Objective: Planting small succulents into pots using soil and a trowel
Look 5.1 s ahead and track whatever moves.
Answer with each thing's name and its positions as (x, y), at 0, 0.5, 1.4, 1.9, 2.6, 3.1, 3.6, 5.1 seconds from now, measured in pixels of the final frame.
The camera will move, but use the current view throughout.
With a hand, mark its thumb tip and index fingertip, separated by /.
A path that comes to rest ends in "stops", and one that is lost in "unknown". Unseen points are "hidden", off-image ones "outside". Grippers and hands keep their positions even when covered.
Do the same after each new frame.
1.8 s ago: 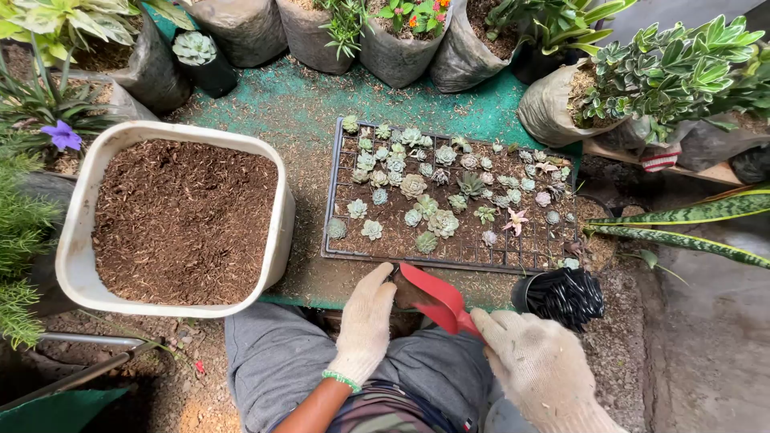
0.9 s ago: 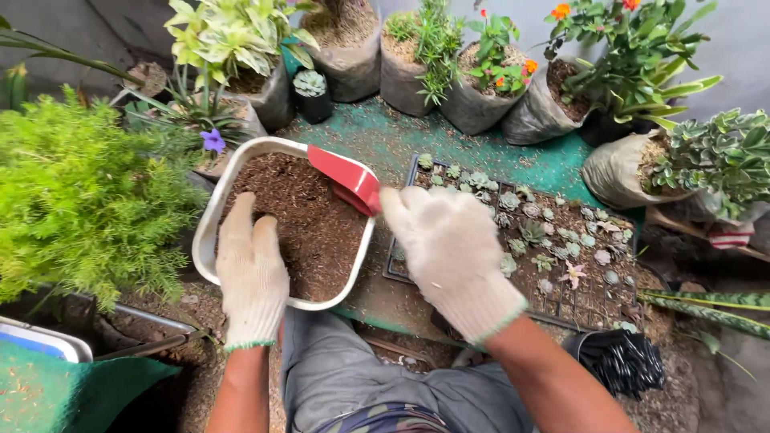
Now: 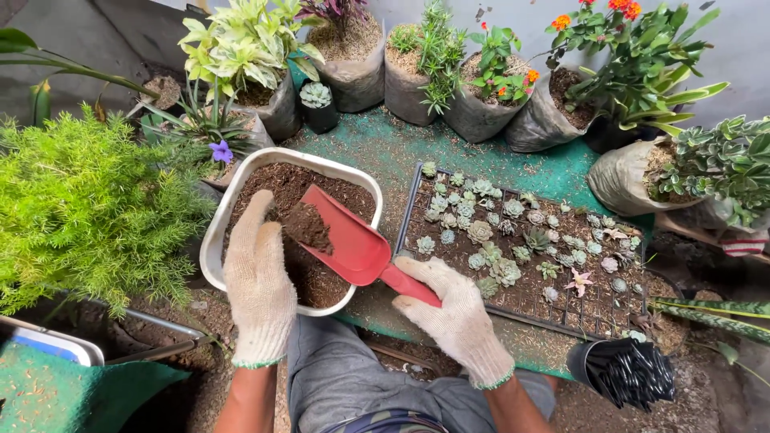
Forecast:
red plastic trowel: (367, 255) (421, 274) (521, 355) (511, 303) (311, 251) stops
left hand: (266, 229)/(267, 197) (306, 244)/(301, 204) (450, 321)/(451, 302) (437, 318)/(437, 297) (450, 320)/(440, 301) (468, 306)/(461, 314) (465, 309)/(464, 308) (456, 314)/(451, 319)
right hand: (397, 302)/(397, 264) (457, 326)/(458, 286) (565, 410)/(554, 363) (555, 374)/(560, 320) (492, 310)/(495, 293) (469, 316)/(475, 312) (468, 315)/(483, 318) (462, 314)/(478, 317)

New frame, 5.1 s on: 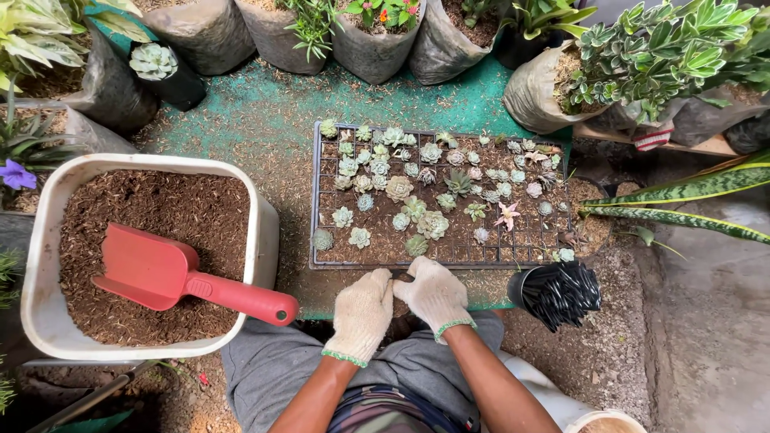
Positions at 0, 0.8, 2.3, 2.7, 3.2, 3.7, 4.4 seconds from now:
left hand: (387, 284)/(383, 290) (385, 289)/(387, 278) (399, 297)/(380, 292) (381, 289)/(380, 287) (388, 284)/(380, 275) (392, 280)/(390, 285) (387, 290)/(381, 286)
right hand: (393, 282)/(412, 279) (417, 286)/(432, 304) (400, 278)/(411, 280) (417, 287)/(431, 299) (412, 295)/(425, 278) (402, 283)/(421, 283) (412, 276)/(424, 282)

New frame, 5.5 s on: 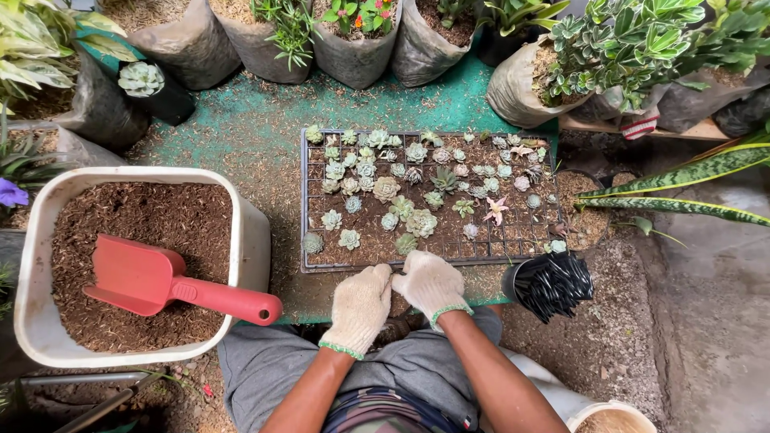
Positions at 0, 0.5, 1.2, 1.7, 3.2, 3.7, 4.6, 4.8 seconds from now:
left hand: (386, 279)/(384, 284) (377, 293)/(371, 290) (384, 278)/(384, 278) (387, 275)/(386, 278) (392, 291)/(375, 284) (384, 279)/(378, 280) stops
right hand: (389, 274)/(410, 271) (401, 276)/(417, 282) (396, 280)/(409, 268) (390, 274)/(406, 268) (401, 276)/(410, 271) (413, 290)/(426, 299) (398, 276)/(414, 278) (393, 277)/(416, 280)

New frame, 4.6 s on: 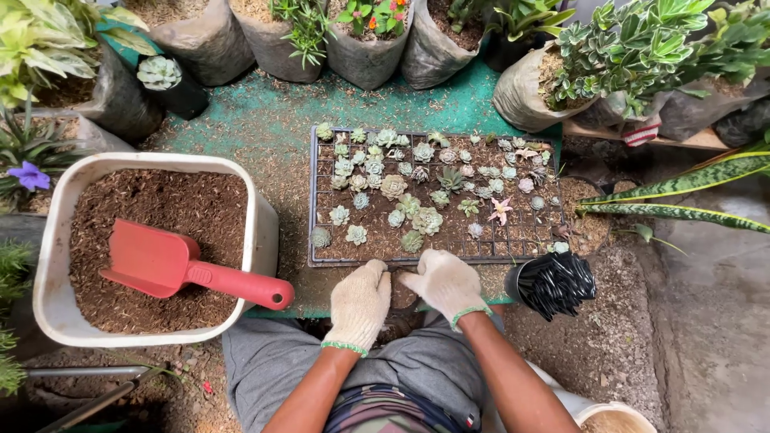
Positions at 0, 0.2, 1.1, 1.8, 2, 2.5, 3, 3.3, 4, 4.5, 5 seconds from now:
red plastic trowel: (183, 267) (183, 267) (180, 264) (197, 250) (208, 262) (258, 248) (448, 284) (454, 302) (392, 255) (188, 238) (227, 259)
small black pot with soil: (401, 291) (399, 291) (383, 295) stops
left hand: (384, 273)/(385, 273) (384, 275)/(378, 283) (61, 299)/(30, 263) (138, 266)/(130, 245) (132, 275)/(138, 272) (126, 257)/(122, 219) (350, 292)/(350, 260) (373, 282)/(373, 259) (300, 301)/(283, 263) (140, 244)/(124, 227) (84, 249)/(65, 217)
right hand: (405, 271)/(419, 274) (399, 273)/(421, 277) (183, 299)/(212, 276) (216, 284)/(213, 256) (226, 289)/(222, 263) (275, 283)/(260, 249) (472, 311)/(457, 279) (478, 325)/(468, 293) (426, 281)/(418, 245) (228, 257)/(217, 235) (251, 283)/(245, 247)

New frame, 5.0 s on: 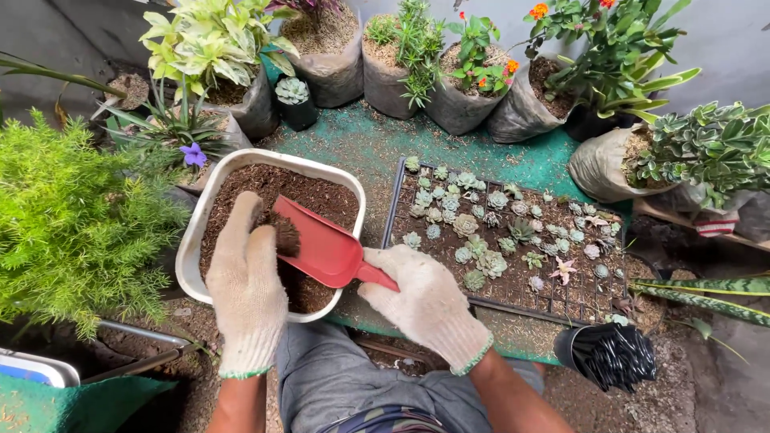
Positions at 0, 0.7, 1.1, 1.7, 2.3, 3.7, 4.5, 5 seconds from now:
red plastic trowel: (340, 256) (491, 311) (517, 346) (517, 334) (319, 264) (516, 345) (496, 345) (448, 271)
left hand: (260, 222)/(243, 194) (421, 299)/(420, 258) (443, 310)/(439, 288) (448, 315)/(443, 286) (271, 246)/(261, 228) (426, 318)/(426, 295) (434, 315)/(432, 296) (355, 306)/(338, 265)
right hand: (367, 281)/(362, 249) (513, 342)/(499, 320) (540, 373)/(535, 341) (542, 368)/(545, 333) (365, 267)/(363, 264) (543, 381)/(532, 344) (532, 369)/(525, 346) (478, 308)/(477, 268)

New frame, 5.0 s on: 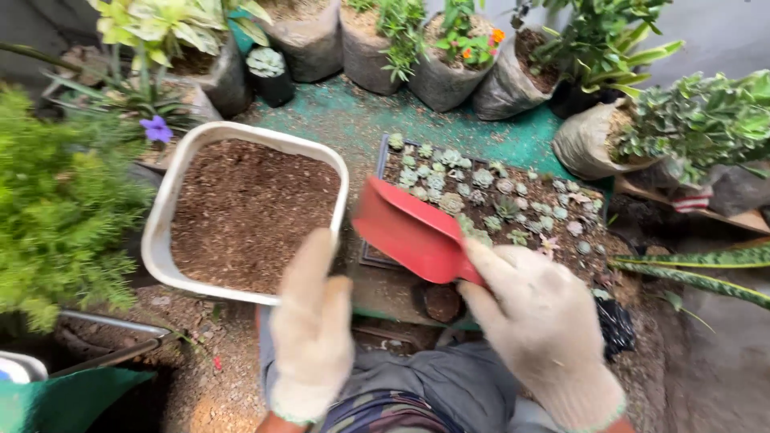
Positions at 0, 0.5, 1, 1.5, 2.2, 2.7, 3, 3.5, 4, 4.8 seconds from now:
red plastic trowel: (436, 247) (301, 236) (332, 236) (496, 303) (494, 313) (303, 231) (292, 230) stops
left hand: (340, 284)/(321, 241) (246, 228)/(232, 206) (246, 218)/(246, 184) (407, 289)/(403, 252) (424, 295)/(421, 271) (410, 294)/(407, 279) (410, 296)/(400, 274) (437, 279)/(435, 282) (437, 282)/(431, 288) (425, 294)/(420, 283)
right hand: (467, 282)/(465, 241) (325, 249)/(318, 235) (357, 270)/(349, 232) (524, 336)/(510, 305) (534, 340)/(531, 333) (337, 258)/(331, 237) (466, 247)/(458, 223) (441, 292)/(450, 282) (439, 290)/(450, 283) (464, 298)/(455, 299)

